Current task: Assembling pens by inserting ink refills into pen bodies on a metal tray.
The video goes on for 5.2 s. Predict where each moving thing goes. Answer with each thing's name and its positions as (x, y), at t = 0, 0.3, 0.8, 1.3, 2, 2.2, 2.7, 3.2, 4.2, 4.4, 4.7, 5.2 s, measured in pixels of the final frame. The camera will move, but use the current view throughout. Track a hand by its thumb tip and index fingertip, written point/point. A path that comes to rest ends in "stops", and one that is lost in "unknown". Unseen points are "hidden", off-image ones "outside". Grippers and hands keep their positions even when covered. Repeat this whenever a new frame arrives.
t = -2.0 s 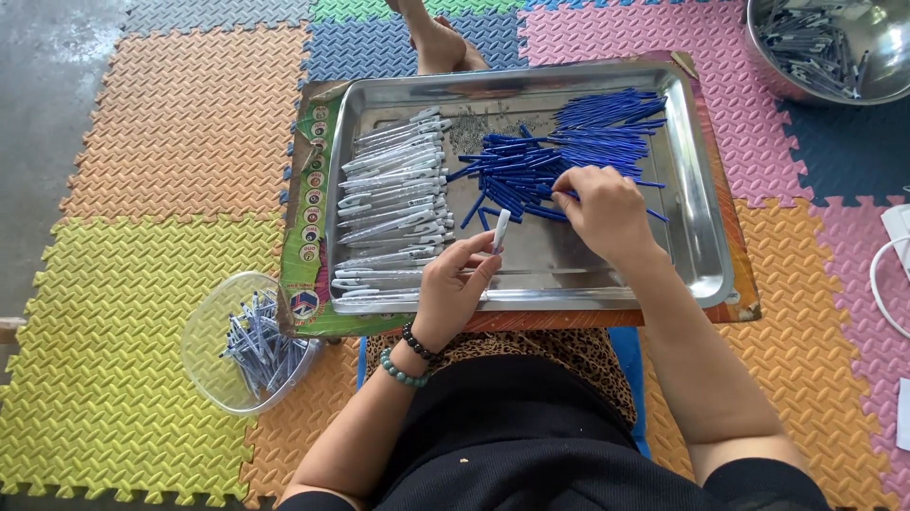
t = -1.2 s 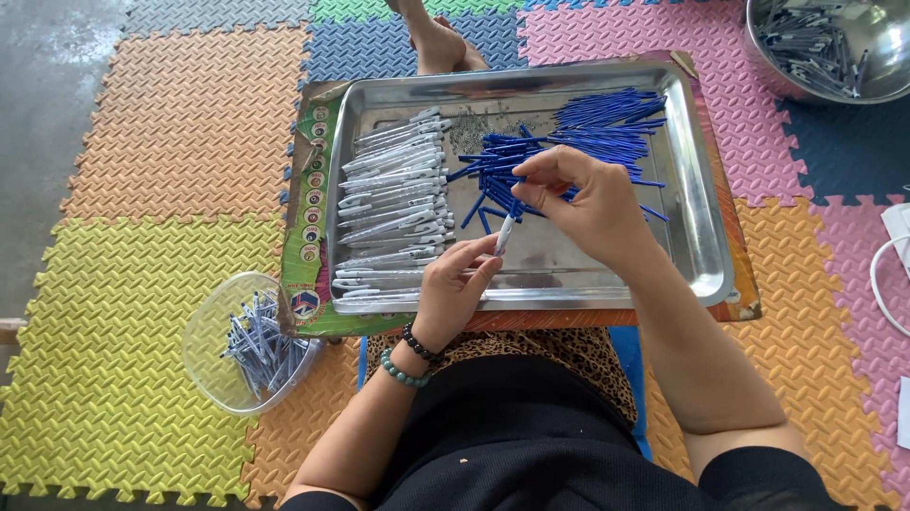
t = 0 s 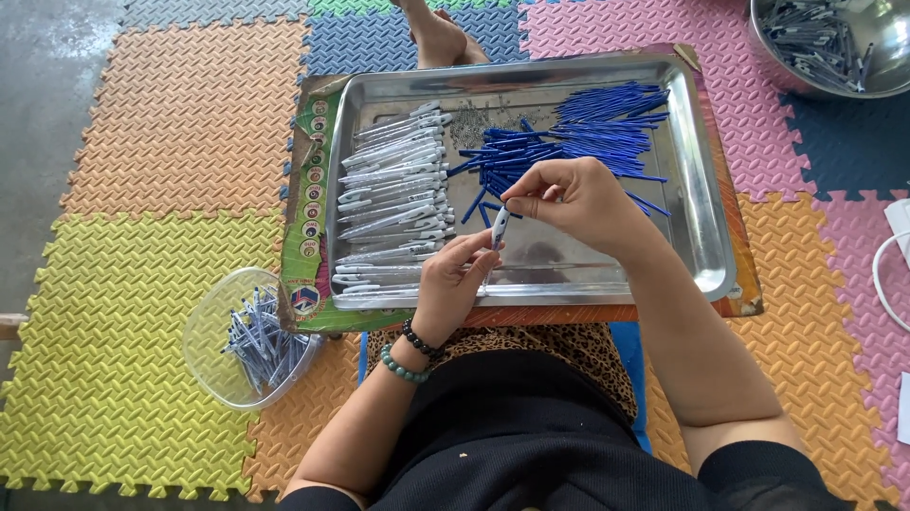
white pen barrel: (496, 241) (497, 243) (492, 233) (209, 232) (244, 322) (247, 322) hidden hidden hidden hidden hidden hidden
white pen barrel: hidden hidden hidden hidden hidden hidden hidden (409, 213) (528, 227) (528, 244) (526, 250) (521, 250)
left hand: (495, 254)/(496, 225) (495, 253)/(496, 226) (490, 251)/(492, 225) (236, 252)/(217, 234) (244, 339)/(244, 327) (250, 338)/(249, 327) (303, 230)/(306, 213) (416, 219)/(418, 202) (513, 265)/(521, 239) stops
right hand: (511, 205)/(507, 202) (516, 205)/(507, 205) (513, 197)/(510, 188) (537, 112)/(535, 111) (465, 159)/(464, 147) (475, 171)/(478, 166) (502, 177)/(491, 167) (565, 227)/(567, 216) (547, 221)/(551, 212) (546, 223)/(550, 213) (548, 224)/(544, 216) (556, 217)/(548, 213)

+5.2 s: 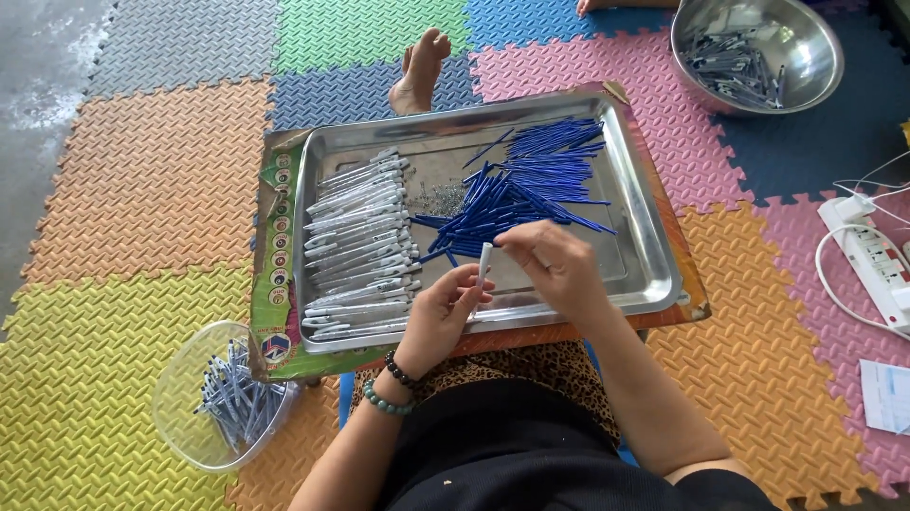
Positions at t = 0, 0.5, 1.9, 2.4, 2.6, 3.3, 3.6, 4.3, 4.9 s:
white pen barrel: (482, 274) (470, 268) (486, 267) (492, 279) (494, 273) (490, 278) (485, 273) (491, 274) (499, 281)
thin blue ink refill: (583, 223) (583, 223) (518, 218) (511, 244) (524, 224) (496, 253) hidden hidden hidden
short blue pen tube: hidden hidden hidden hidden hidden (532, 236) (540, 235) (519, 236) (519, 250)
left hand: (479, 289)/(486, 266) (469, 283)/(475, 261) (480, 287)/(469, 235) (483, 291)/(477, 243) (484, 292)/(479, 246) (485, 295)/(480, 250) (481, 293)/(476, 247) (484, 289)/(486, 248) (487, 292)/(499, 255)
right hand: (510, 240)/(502, 237) (605, 207)/(609, 201) (534, 207)/(541, 198) (529, 210)/(534, 206) (544, 202)/(551, 196) (524, 210)/(508, 189) (555, 235)/(554, 234) (546, 224)/(536, 223) (524, 231)/(521, 224)

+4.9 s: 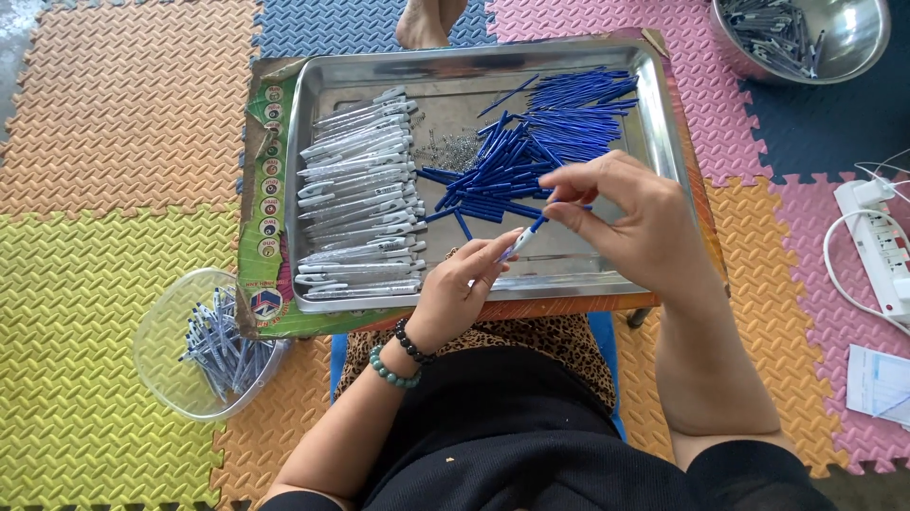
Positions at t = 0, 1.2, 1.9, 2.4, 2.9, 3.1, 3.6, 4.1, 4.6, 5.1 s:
white pen barrel: (512, 251) (493, 236) (436, 208) (148, 301) hidden hidden hidden hidden hidden hidden
white pen barrel: hidden hidden hidden hidden (365, 257) (363, 253) (370, 209) (393, 208) (426, 206) (468, 210)
short blue pen tube: (542, 220) (506, 196) hidden hidden hidden hidden hidden hidden hidden hidden
left hand: (498, 262)/(515, 223) (486, 257)/(495, 215) (440, 245)/(432, 197) (162, 322)/(139, 296) (355, 257)/(358, 244) (364, 258)/(365, 252) (355, 217)/(335, 196) (374, 215)/(366, 214) (404, 219)/(397, 215) (471, 236)/(469, 205)
right hand: (550, 199)/(547, 192) (512, 189)/(504, 183) (496, 141)/(491, 138) (465, 151)/(470, 159) (468, 154)/(468, 154) (475, 143)/(474, 144) (478, 141)/(471, 142) (461, 167)/(453, 162) (478, 168)/(476, 163) (549, 139)/(550, 137)

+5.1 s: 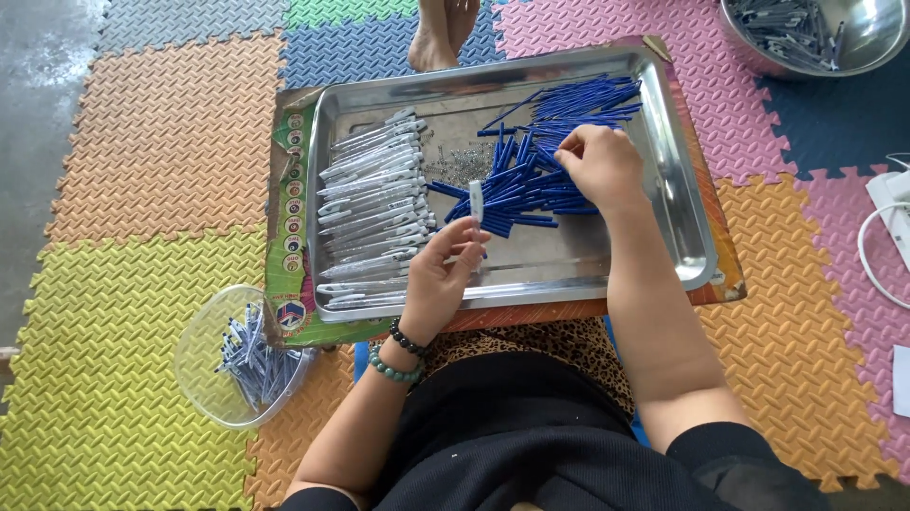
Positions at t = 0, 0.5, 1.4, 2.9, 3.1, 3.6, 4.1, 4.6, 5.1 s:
thin blue ink refill: hidden (566, 122) (517, 160) hidden hidden hidden hidden hidden hidden
short blue pen tube: hidden hidden hidden (504, 143) (505, 157) (509, 163) (502, 167) (501, 168) (494, 177)
right hand: (557, 149)/(558, 147) (564, 130)/(559, 130) (521, 144)/(529, 122) (504, 152)/(500, 144) (503, 159)/(504, 150) (506, 156)/(504, 157) (503, 156)/(502, 139) (511, 150)/(505, 148) (502, 162)/(499, 165)

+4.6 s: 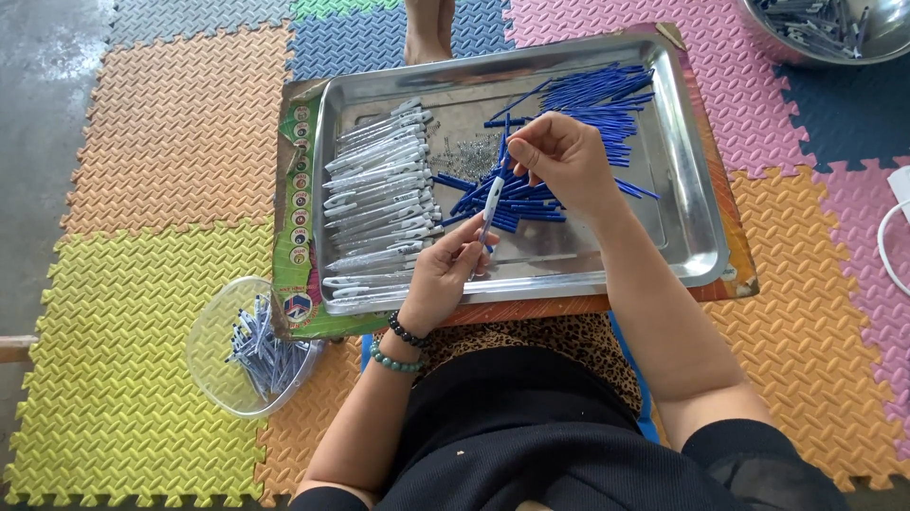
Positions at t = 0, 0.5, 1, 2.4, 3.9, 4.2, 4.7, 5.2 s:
white pen barrel: hidden hidden hidden hidden (382, 251) (390, 243) (475, 226) (479, 227)
short blue pen tube: (506, 162) (499, 171) (498, 174) (512, 185) hidden hidden hidden hidden
left hand: (480, 250)/(484, 212) (474, 245)/(481, 210) (474, 246)/(480, 214) (482, 253)/(487, 221) (376, 254)/(379, 237) (393, 250)/(393, 236) (485, 233)/(475, 213) (488, 235)/(477, 215)
right hand: (517, 144)/(510, 141) (507, 156)/(505, 159) (503, 171)/(499, 169) (505, 181)/(520, 182) (496, 160)/(489, 162) (492, 162)/(484, 155) (485, 171)/(486, 159) (482, 188)/(485, 177)

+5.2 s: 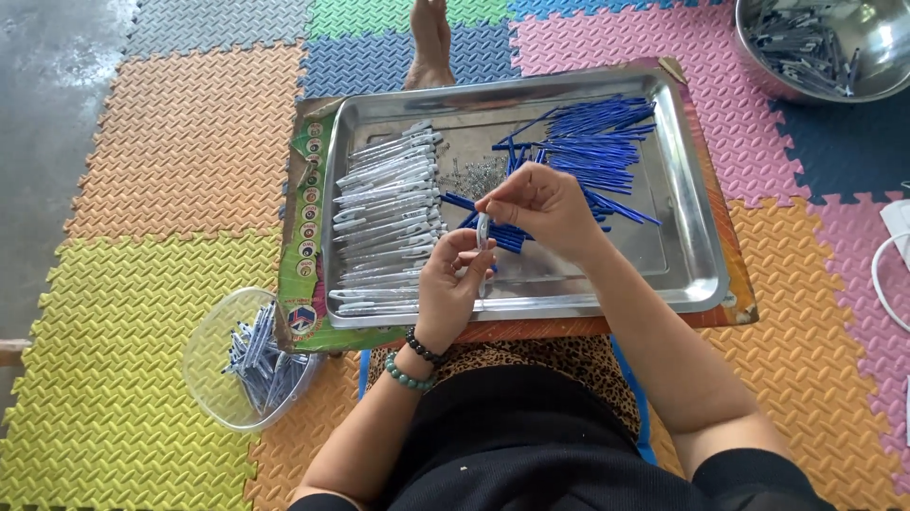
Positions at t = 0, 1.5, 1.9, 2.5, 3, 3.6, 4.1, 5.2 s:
short blue pen tube: hidden hidden hidden (552, 172) (561, 171) (492, 207) (515, 201) (505, 211)
left hand: (491, 255)/(481, 235) (492, 266)/(485, 238) (495, 267)/(490, 239) (488, 263)/(477, 228) (488, 264)/(476, 219) (495, 270)/(464, 214) (501, 269)/(482, 219) (502, 270)/(495, 226)
right hand: (488, 209)/(491, 199) (590, 161)/(582, 162) (564, 167)/(559, 167) (545, 178)/(545, 169) (554, 179)/(551, 171) (480, 214)/(478, 202) (511, 201)/(507, 179) (510, 202)/(508, 193)

